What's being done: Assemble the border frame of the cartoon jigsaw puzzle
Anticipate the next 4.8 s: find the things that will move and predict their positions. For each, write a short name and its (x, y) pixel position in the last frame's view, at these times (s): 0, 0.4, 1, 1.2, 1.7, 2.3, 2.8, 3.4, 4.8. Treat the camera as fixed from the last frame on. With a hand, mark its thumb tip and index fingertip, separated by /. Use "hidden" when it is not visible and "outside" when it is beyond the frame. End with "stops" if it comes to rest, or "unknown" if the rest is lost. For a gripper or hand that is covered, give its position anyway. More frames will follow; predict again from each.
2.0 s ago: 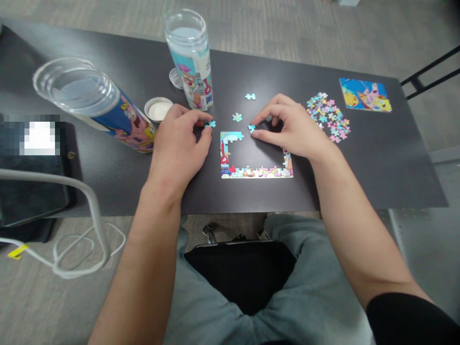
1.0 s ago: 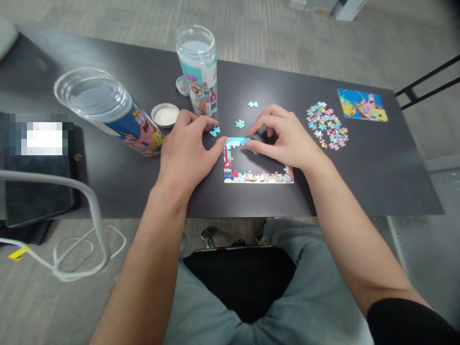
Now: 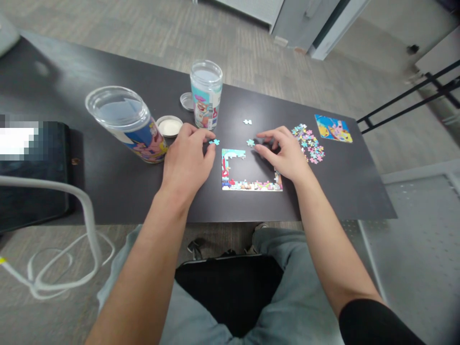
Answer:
turquoise puzzle edge piece with yellowish mark: (251, 143) (253, 149) (244, 153) stops
turquoise puzzle edge piece: (215, 142) (216, 142) (216, 142) (217, 142) (219, 143) (222, 144) (242, 147) (276, 143) (283, 151)
left hand: (209, 146)/(215, 140) (209, 145)/(216, 141) (210, 145)/(213, 144) (211, 147)/(212, 145) (211, 149)/(215, 143) (214, 148)/(221, 145) (241, 146)/(236, 143) (234, 156)/(238, 152) (233, 151)/(234, 150)
right hand: (256, 149)/(255, 140) (251, 153)/(251, 149) (246, 158)/(246, 154) (246, 157)/(247, 155) (248, 156)/(246, 152) (247, 154)/(245, 152) (240, 147)/(242, 148) (273, 139)/(272, 140) (283, 150)/(283, 149)

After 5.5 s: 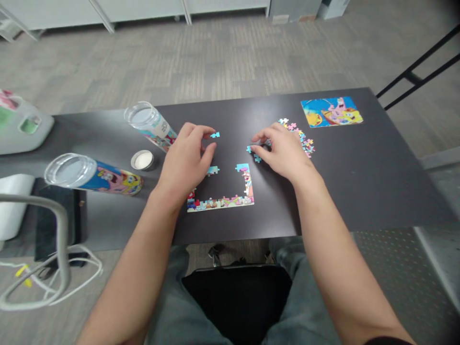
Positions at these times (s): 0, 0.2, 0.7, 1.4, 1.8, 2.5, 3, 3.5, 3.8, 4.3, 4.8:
turquoise puzzle edge piece: (257, 158) (257, 158) hidden hidden hidden (256, 162) (249, 167) (230, 173) stops
turquoise puzzle edge piece: (215, 135) (214, 135) (223, 140) (220, 172) stops
left hand: (209, 147)/(215, 136) (212, 138)/(212, 132) (221, 144)/(222, 136) (209, 172)/(213, 167) (213, 174)/(217, 169) stops
right hand: (254, 148)/(250, 145) (253, 149)/(248, 143) (244, 149)/(239, 145) (224, 168)/(220, 170) (227, 166)/(225, 167) (259, 162)/(259, 158) (252, 162)/(257, 159) (236, 167)/(233, 163) (239, 173)/(237, 165) (242, 171)/(238, 166) (241, 169)/(237, 166)

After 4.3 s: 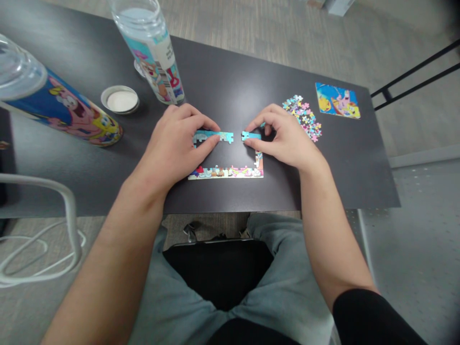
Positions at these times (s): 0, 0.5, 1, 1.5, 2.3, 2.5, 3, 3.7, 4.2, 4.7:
turquoise puzzle edge piece: (263, 125) (263, 125) (261, 123) (260, 126) (234, 137) stops
right hand: (248, 143)/(245, 135) (249, 139)/(244, 135) (259, 129)/(261, 124) (259, 132)/(263, 126) (237, 136)/(238, 135) (236, 138)/(239, 133) (247, 129)/(249, 128) (238, 135)/(240, 132) (238, 130)/(241, 131) (238, 134)/(241, 132)

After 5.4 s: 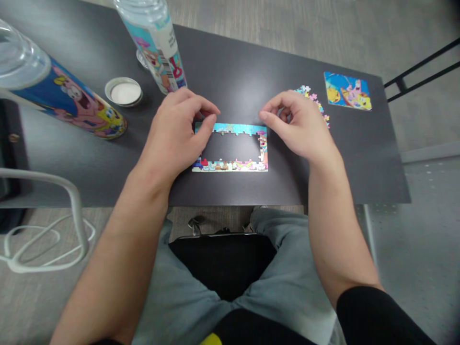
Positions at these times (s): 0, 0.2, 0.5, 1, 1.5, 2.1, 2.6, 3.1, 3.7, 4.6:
pale multicolored puzzle piece: hidden hidden hidden hidden hidden hidden (286, 118) (292, 112) (265, 139) (258, 147)
left hand: (219, 117)/(219, 121) (217, 119)/(216, 121) (216, 115)/(209, 117) (208, 108)/(202, 107) (224, 97)/(182, 107) (174, 96)/(172, 110) (165, 88)/(174, 109) (169, 88)/(177, 109) (197, 95)/(202, 109) (201, 97)/(198, 105)
right hand: (254, 115)/(259, 119) (260, 127)/(259, 128) (258, 129)/(258, 128) (324, 107)/(321, 108) (312, 121)/(313, 120) (296, 120)/(293, 112) (286, 124)/(287, 119) (289, 118)/(283, 111) (259, 144)/(265, 136) (250, 147)/(261, 141)

